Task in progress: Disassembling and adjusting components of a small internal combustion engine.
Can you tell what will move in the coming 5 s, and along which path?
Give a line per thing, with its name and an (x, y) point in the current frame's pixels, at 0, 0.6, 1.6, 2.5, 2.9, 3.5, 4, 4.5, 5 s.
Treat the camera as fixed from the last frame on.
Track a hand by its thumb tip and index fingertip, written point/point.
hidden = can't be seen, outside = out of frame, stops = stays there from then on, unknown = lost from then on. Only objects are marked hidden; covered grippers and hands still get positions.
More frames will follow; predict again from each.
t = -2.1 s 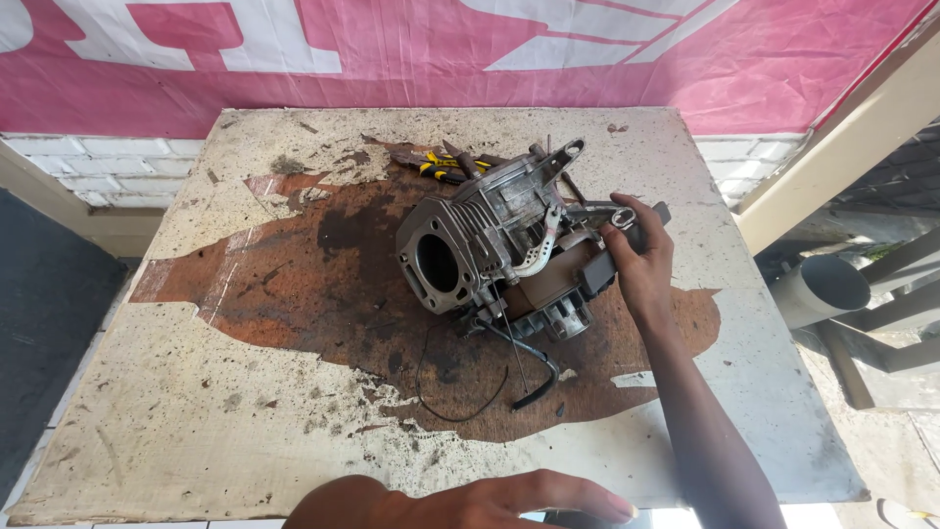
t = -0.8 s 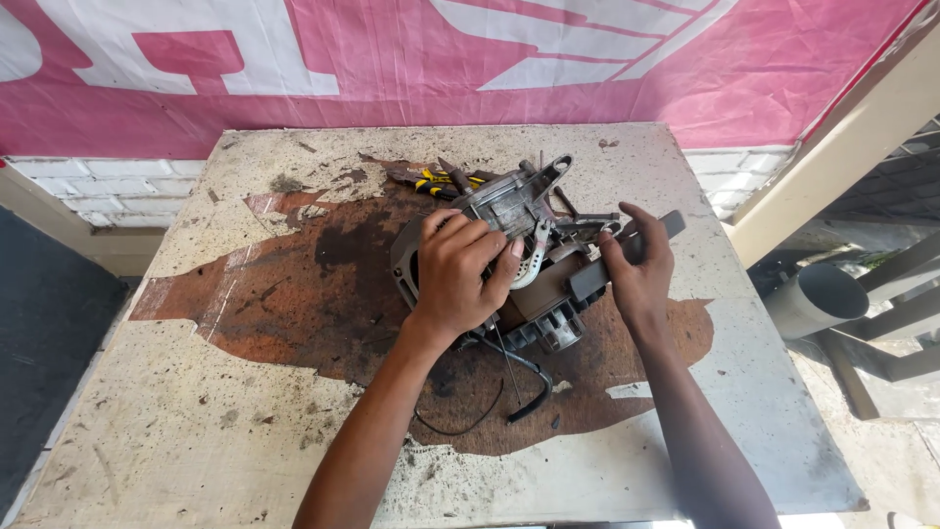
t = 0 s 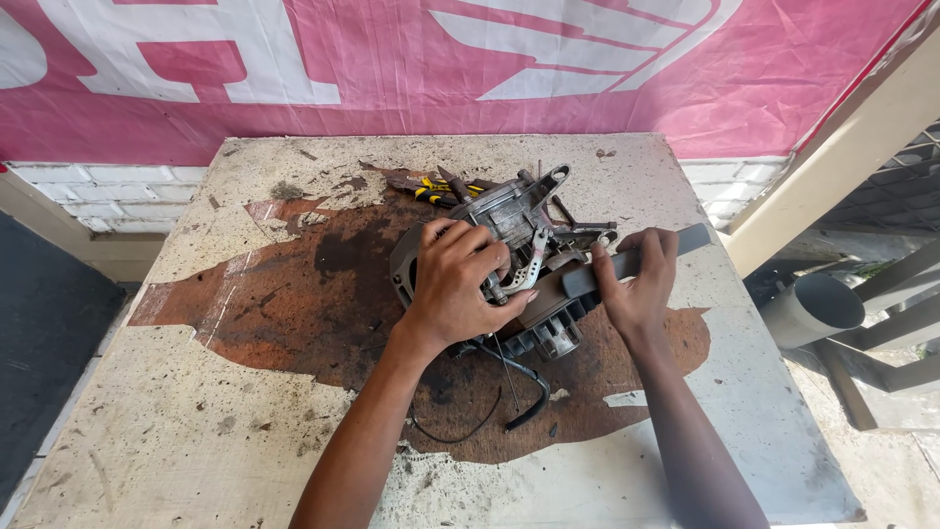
long flat dark metal bar: (636, 260) (652, 274) (642, 288) (632, 297) (645, 307) (649, 292) (652, 295) (607, 305) (630, 289)
left hand: (526, 288)/(497, 279) (515, 275)/(496, 276) (509, 274)/(492, 276) (505, 272)/(493, 273) (507, 272)/(495, 271) (517, 264)/(498, 271) (516, 261)/(499, 270) stops
right hand: (594, 246)/(620, 250) (610, 254)/(629, 265) (578, 272)/(601, 270) (562, 285)/(584, 281) (565, 282)/(584, 286) (572, 271)/(593, 274) (572, 271)/(594, 273) (541, 290)/(557, 293) (565, 280)/(581, 279)

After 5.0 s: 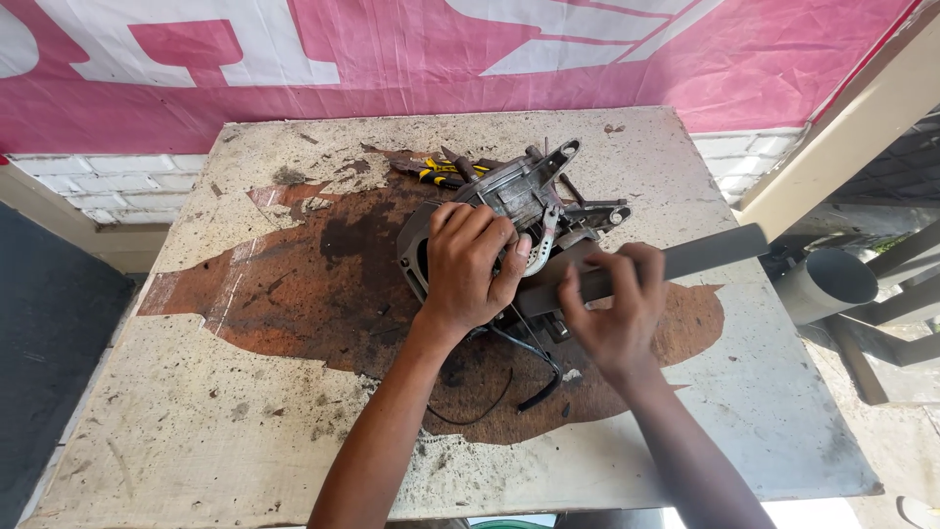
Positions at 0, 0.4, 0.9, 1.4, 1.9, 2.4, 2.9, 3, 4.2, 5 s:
long flat dark metal bar: (643, 270) (660, 267) (691, 261) (678, 266) (649, 275) (619, 287) (699, 273) (686, 279) (605, 297) (608, 255)
left hand: (525, 240)/(509, 251) (530, 240)/(508, 256) (530, 238)/(508, 254) (528, 240)/(508, 254) (528, 237)/(511, 252) (528, 238)/(512, 255) (533, 257)/(508, 251) (525, 248)/(502, 245) (520, 229)/(489, 230) (516, 306)/(514, 302)
right hand: (576, 262)/(593, 261) (594, 254)/(608, 255) (626, 241)/(632, 248) (615, 244)/(622, 252) (587, 260)/(596, 265) (565, 276)/(575, 283) (686, 233)/(679, 275) (670, 241)/(666, 281) (562, 307)/(612, 231) (545, 280)/(580, 216)

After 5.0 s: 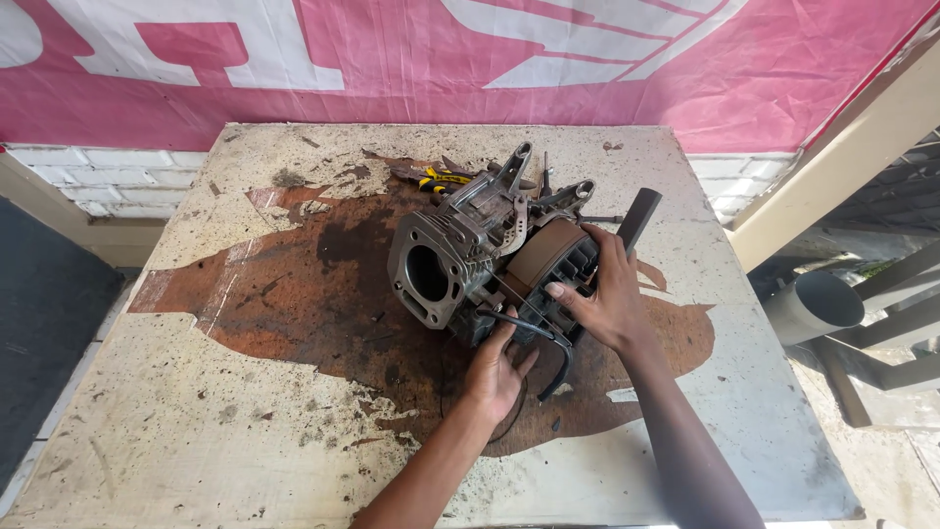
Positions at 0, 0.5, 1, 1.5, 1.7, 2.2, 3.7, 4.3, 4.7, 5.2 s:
small engine block with flywheel: (496, 262) (497, 267) (494, 263) (496, 259) (495, 260) (522, 273) stops
long flat dark metal bar: (609, 267) (605, 274) (596, 294) (725, 246) (649, 248) (651, 239) (681, 281) (693, 270) (686, 271) (703, 268)
left hand: (515, 315)/(512, 310) (532, 310)/(520, 306) (544, 288)/(523, 297) (486, 349)/(483, 330) (496, 220)/(478, 219) (536, 276)/(519, 275) (528, 246)/(515, 286) (530, 233)/(524, 269) stops
right hand: (545, 290)/(582, 227) (552, 278)/(585, 233) (569, 263)/(583, 244) (729, 212)/(720, 216) (669, 206)/(651, 236) (614, 233)/(632, 235) (624, 270)/(645, 271) (649, 253)/(661, 263) (631, 263)/(647, 267) (645, 261)/(656, 265)

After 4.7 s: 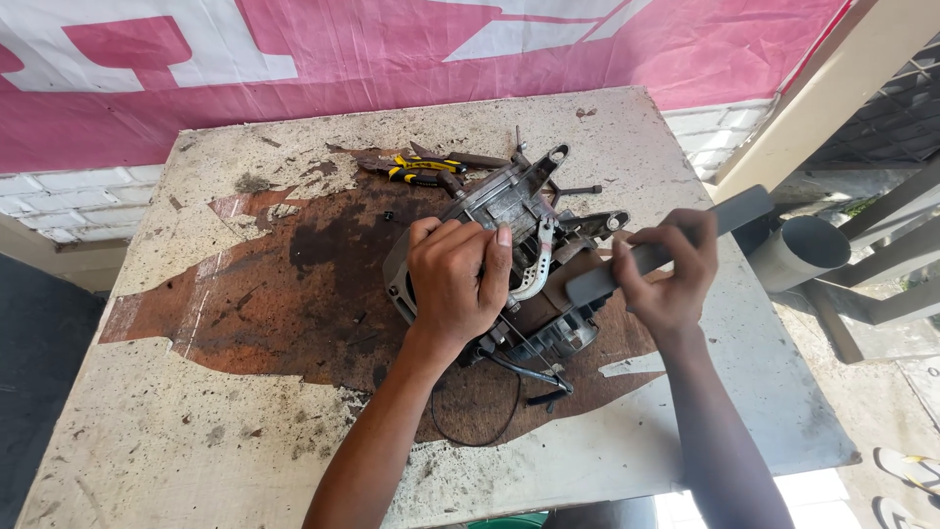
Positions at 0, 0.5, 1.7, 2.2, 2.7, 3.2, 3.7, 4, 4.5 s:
long flat dark metal bar: (668, 245) (685, 241) (644, 242) (617, 260) (640, 257) (667, 270) (656, 246) (703, 239) (659, 254)
left hand: (499, 225)/(504, 258) (503, 226)/(505, 257) (504, 226)/(505, 255) (535, 257)/(512, 275) (524, 308)/(515, 288) (520, 306)/(512, 289) (527, 304)/(513, 288) (528, 304)/(517, 279) (526, 306)/(514, 286)
right hand: (612, 243)/(629, 244) (626, 239)/(637, 241) (587, 242)/(602, 231) (549, 263)/(565, 252) (588, 245)/(606, 236) (606, 253)/(618, 260) (623, 238)/(624, 240) (675, 227)/(673, 235) (622, 229)/(629, 249)

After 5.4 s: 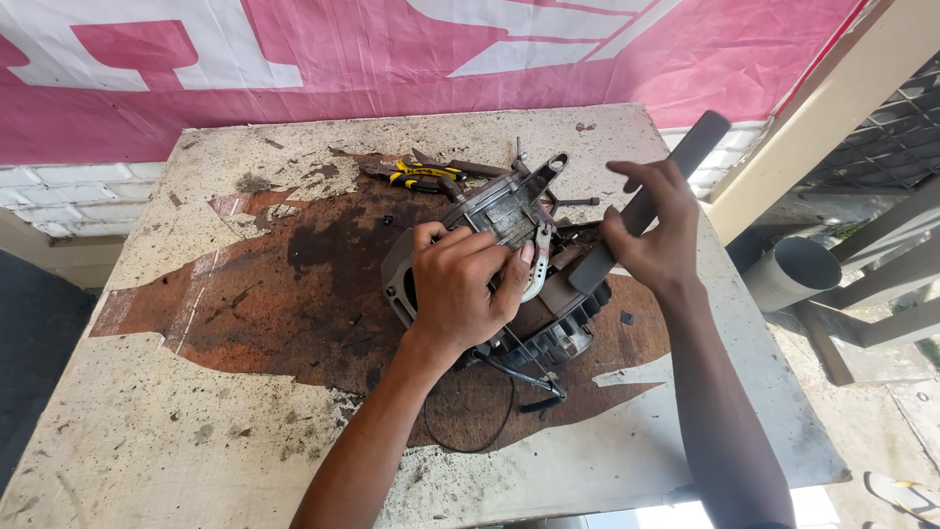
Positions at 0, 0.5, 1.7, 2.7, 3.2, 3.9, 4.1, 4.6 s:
long flat dark metal bar: (648, 203) (617, 224) (613, 226) (632, 216) (628, 219) (619, 231) (599, 243) (595, 239)
right hand: (605, 218)/(603, 176) (577, 242)/(575, 229) (588, 235)/(581, 216) (594, 231)/(594, 182) (592, 239)/(583, 189) (586, 251)/(577, 193) (565, 269)/(554, 209) (564, 256)/(558, 199)

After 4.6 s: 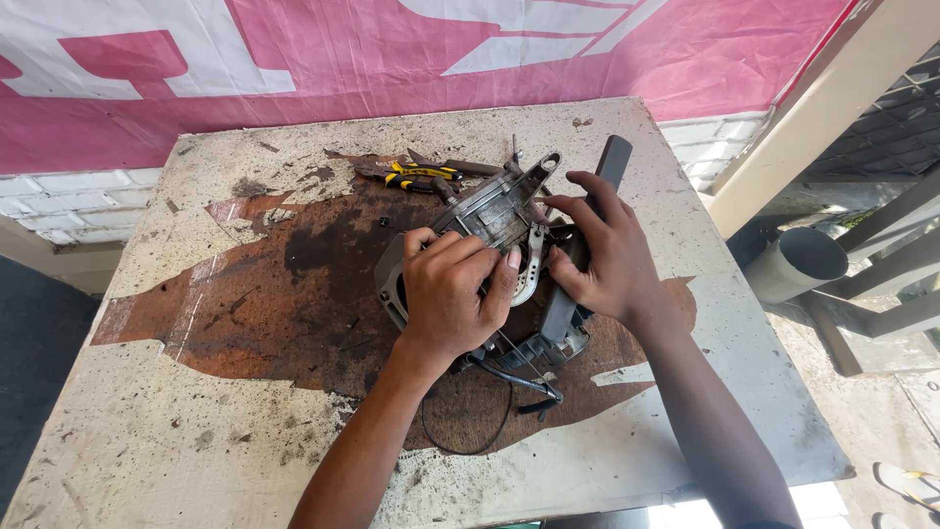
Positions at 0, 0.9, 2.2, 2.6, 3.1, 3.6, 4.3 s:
long flat dark metal bar: (585, 240) (595, 234) (597, 234) (614, 223) (606, 227) (592, 237) (636, 213)
right hand: (553, 258)/(547, 200) (560, 253)/(555, 196) (556, 243)/(572, 233) (563, 239)/(579, 235) (564, 242)/(574, 238) (556, 249)/(567, 242) (596, 226)/(605, 219)

